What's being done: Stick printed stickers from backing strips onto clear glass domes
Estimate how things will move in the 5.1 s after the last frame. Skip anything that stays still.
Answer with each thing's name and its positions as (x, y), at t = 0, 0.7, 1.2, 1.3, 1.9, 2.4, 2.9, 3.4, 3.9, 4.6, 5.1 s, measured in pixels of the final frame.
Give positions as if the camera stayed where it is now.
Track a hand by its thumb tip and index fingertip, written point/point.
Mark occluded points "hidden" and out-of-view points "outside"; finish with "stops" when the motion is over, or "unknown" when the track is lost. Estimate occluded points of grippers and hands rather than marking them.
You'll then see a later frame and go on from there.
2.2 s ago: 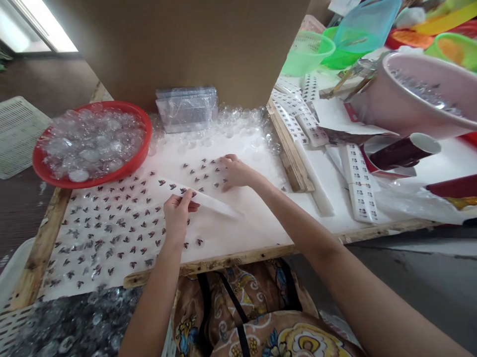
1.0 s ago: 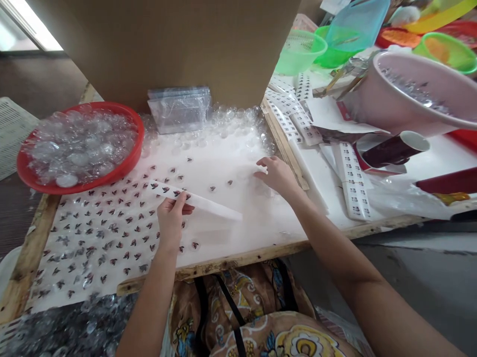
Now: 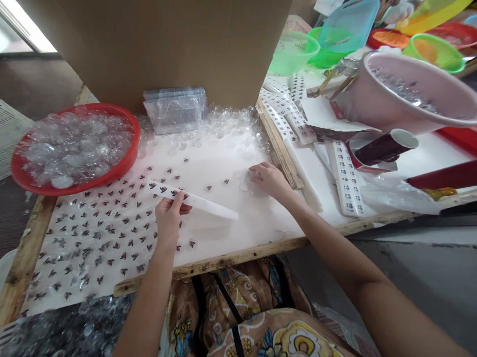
right hand: (255, 176)/(250, 171) (259, 173)/(257, 170) (251, 181)/(250, 176) (235, 186)/(233, 180) (208, 192)/(209, 195) (244, 171)/(248, 173) (242, 172)/(245, 172) (242, 173)/(243, 174) (242, 171)/(239, 168) (194, 194)/(193, 195) (198, 197)/(196, 199)

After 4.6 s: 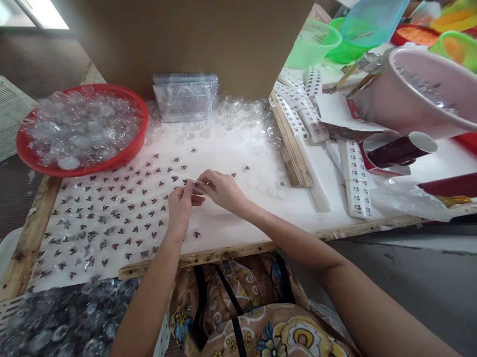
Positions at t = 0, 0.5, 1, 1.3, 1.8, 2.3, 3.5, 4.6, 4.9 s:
white printed sticker strip: (206, 194) (208, 194) (216, 195) (216, 195) (215, 196) (224, 200) (229, 203) stops
right hand: (201, 184)/(200, 185) (206, 188)/(204, 189) (263, 161)/(266, 162) (260, 163)/(264, 165) (259, 164)/(259, 164) (222, 175)/(222, 164) (257, 172)/(260, 172) stops

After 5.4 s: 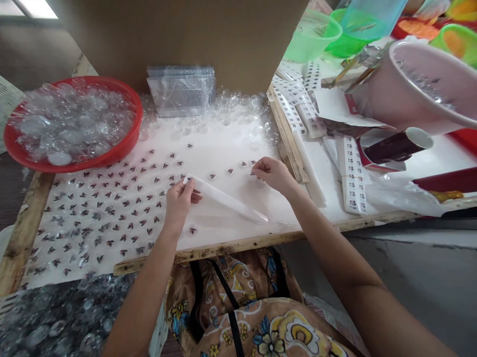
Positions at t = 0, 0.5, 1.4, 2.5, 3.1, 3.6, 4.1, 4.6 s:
clear glass dome with sticker: hidden hidden hidden hidden (240, 180) (236, 182) (231, 184) (227, 187)
left hand: (195, 180)/(196, 189) (194, 180)/(196, 189) (194, 180)/(196, 189) (195, 179)/(196, 190) (194, 180)/(196, 190) (194, 180)/(196, 189) (195, 180)/(197, 191) (190, 181)/(188, 182)
right hand: (254, 172)/(255, 172) (251, 176)/(252, 177) (250, 177)/(244, 179) (245, 178)/(245, 179) (245, 176)/(240, 170) (237, 184)/(233, 183) (218, 188)/(215, 182) (230, 189)/(222, 186)

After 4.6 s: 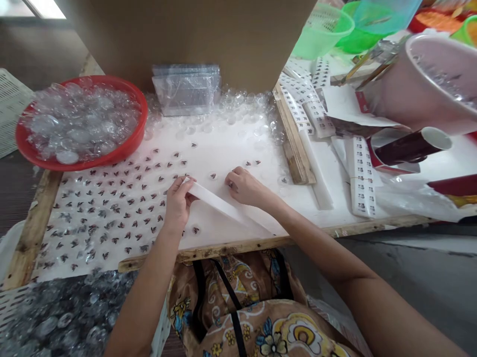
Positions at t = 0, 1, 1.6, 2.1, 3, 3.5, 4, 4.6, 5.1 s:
white printed sticker strip: (227, 208) (195, 245) (194, 246) (195, 245) (195, 245) (195, 245) (194, 246) (207, 241) (273, 232)
clear glass dome with sticker: (230, 186) (221, 192) (221, 193) (221, 194) (221, 195) (221, 196) (220, 195) (222, 193) hidden
left hand: (194, 180)/(192, 181) (220, 193)/(219, 197) (221, 196)/(220, 198) (221, 197)/(220, 199) (221, 197)/(221, 200) (222, 197)/(221, 200) (219, 197)/(219, 200) (184, 175)/(196, 179) (236, 202)/(234, 193)
right hand: (233, 189)/(226, 186) (223, 195)/(223, 189) (222, 198)/(223, 191) (223, 199)/(223, 192) (222, 199)/(223, 193) (222, 200)/(223, 193) (222, 200)/(222, 194) (224, 192)/(221, 182) (231, 200)/(231, 204)

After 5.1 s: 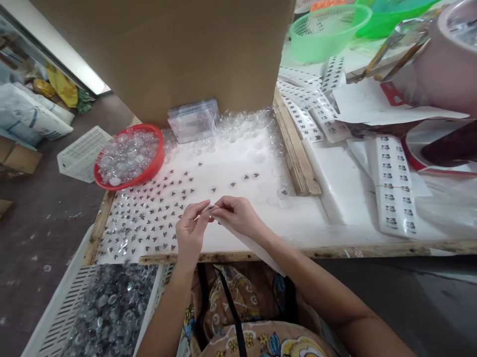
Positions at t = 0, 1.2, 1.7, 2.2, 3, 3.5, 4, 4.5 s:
white printed sticker strip: (245, 241) (227, 276) (226, 279) (231, 290) (207, 200) (161, 215) (118, 233) (133, 219)
left hand: (208, 213)/(211, 206) (213, 208)/(208, 216) (214, 210)/(208, 217) (237, 215)/(231, 224) (224, 203)/(225, 201) (175, 212)/(176, 206) (132, 223)/(132, 224) (151, 214)/(152, 216)
right hand: (211, 211)/(214, 215) (264, 196)/(267, 196) (260, 197)/(259, 199) (232, 215)/(225, 220) (225, 201)/(221, 183) (178, 202)/(178, 187) (187, 212)/(183, 194) (241, 181)/(247, 165)

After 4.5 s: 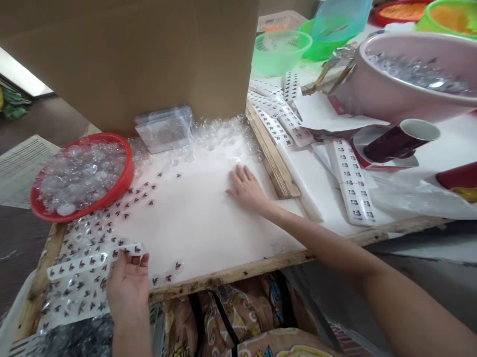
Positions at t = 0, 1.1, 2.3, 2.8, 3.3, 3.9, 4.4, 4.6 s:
white printed sticker strip: (95, 261) (134, 259) (137, 254) (137, 255) (127, 270) (134, 261) (136, 259) (137, 258)
left hand: (122, 248)/(124, 251) (175, 250)/(179, 256) (177, 244)/(182, 250) stops
right hand: (225, 191)/(229, 174) (212, 206)/(207, 201) (230, 215)/(231, 207) (207, 228)/(202, 230) (191, 240)/(191, 243) (224, 192)/(230, 193) (223, 193)/(226, 194) (230, 194)/(230, 186)

